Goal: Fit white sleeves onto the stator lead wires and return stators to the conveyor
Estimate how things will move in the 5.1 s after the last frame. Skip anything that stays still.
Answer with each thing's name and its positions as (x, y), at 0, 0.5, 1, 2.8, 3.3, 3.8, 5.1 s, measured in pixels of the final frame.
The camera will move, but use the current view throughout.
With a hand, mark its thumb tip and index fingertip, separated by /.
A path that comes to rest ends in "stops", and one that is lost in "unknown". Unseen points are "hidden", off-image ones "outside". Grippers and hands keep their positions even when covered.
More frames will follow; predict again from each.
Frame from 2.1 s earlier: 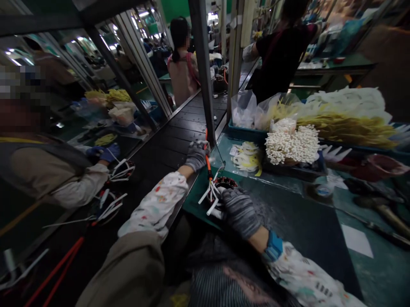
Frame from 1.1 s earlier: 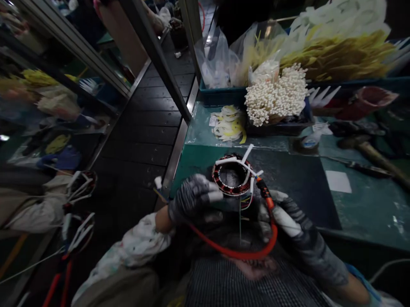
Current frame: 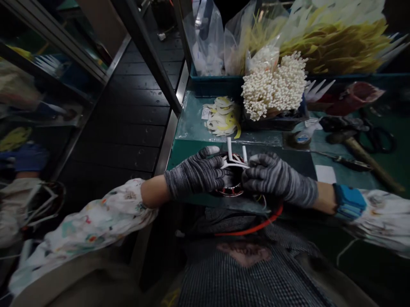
motor stator with orange cable and white sleeves: (232, 177) (229, 174) (237, 175) (235, 173) (231, 174) (230, 174) (231, 189)
left hand: (220, 175)/(225, 185) (259, 202)/(269, 198) (274, 199)/(280, 178) (196, 112)/(203, 99) (234, 198)/(241, 184) (233, 194)/(242, 185) (228, 212)/(226, 172)
right hand: (243, 182)/(241, 187) (269, 185)/(258, 175) (286, 229)/(288, 228) (307, 169)/(283, 169) (269, 189)/(268, 176) (252, 198)/(252, 178) (234, 206)/(222, 206)

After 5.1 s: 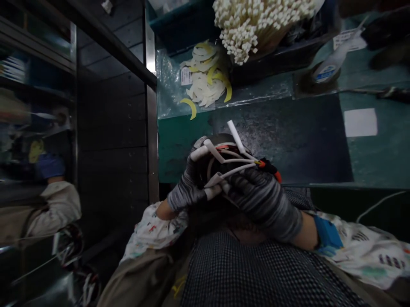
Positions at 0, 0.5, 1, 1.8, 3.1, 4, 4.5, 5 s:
motor stator with orange cable and white sleeves: (222, 166) (233, 168) (238, 168) (260, 160) (231, 139) (226, 139) (232, 141) (230, 141)
white cable tie: hidden hidden hidden hidden hidden hidden (304, 153) (260, 178)
right hand: (229, 184)/(217, 185) (249, 175)/(237, 163) (249, 173)/(229, 159) (274, 167)/(265, 162) unknown

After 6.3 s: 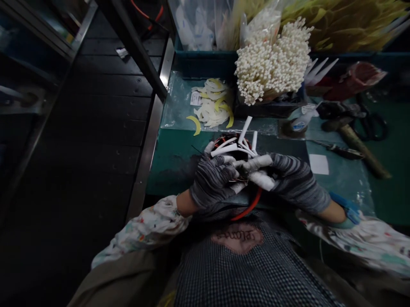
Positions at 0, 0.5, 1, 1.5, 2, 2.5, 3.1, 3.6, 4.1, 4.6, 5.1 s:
white cable tie: (242, 168) (245, 172) (247, 173) (255, 156) hidden hidden (249, 149) (254, 149) stops
white cable tie: hidden hidden hidden hidden hidden hidden hidden hidden (242, 199) (233, 178) (231, 184)
left hand: (245, 180)/(237, 175) (244, 179)/(245, 171) (245, 179)/(244, 171) (242, 182)/(237, 175) (217, 176)/(219, 176) (228, 191)/(220, 182) (235, 184)/(225, 180) (235, 186)/(227, 179) (232, 185)/(226, 182) (231, 189)/(226, 182) (234, 189)/(228, 182)
right hand: (248, 173)/(242, 168) (255, 185)/(242, 190) (257, 198)/(247, 200) (253, 145)/(253, 135) (239, 159)/(226, 139) (263, 159)/(250, 157) (247, 79)/(260, 59) unknown

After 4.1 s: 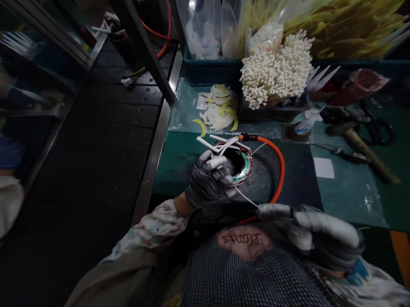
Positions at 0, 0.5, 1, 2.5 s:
white cable tie: (247, 198) (238, 178) (237, 184) (234, 190)
left hand: (236, 186)/(231, 182) (236, 189)/(231, 183) (239, 189)/(233, 182) (226, 156)/(224, 140)
right hand: (288, 215)/(260, 211) (236, 175)/(231, 170) (238, 175)/(233, 172) unknown

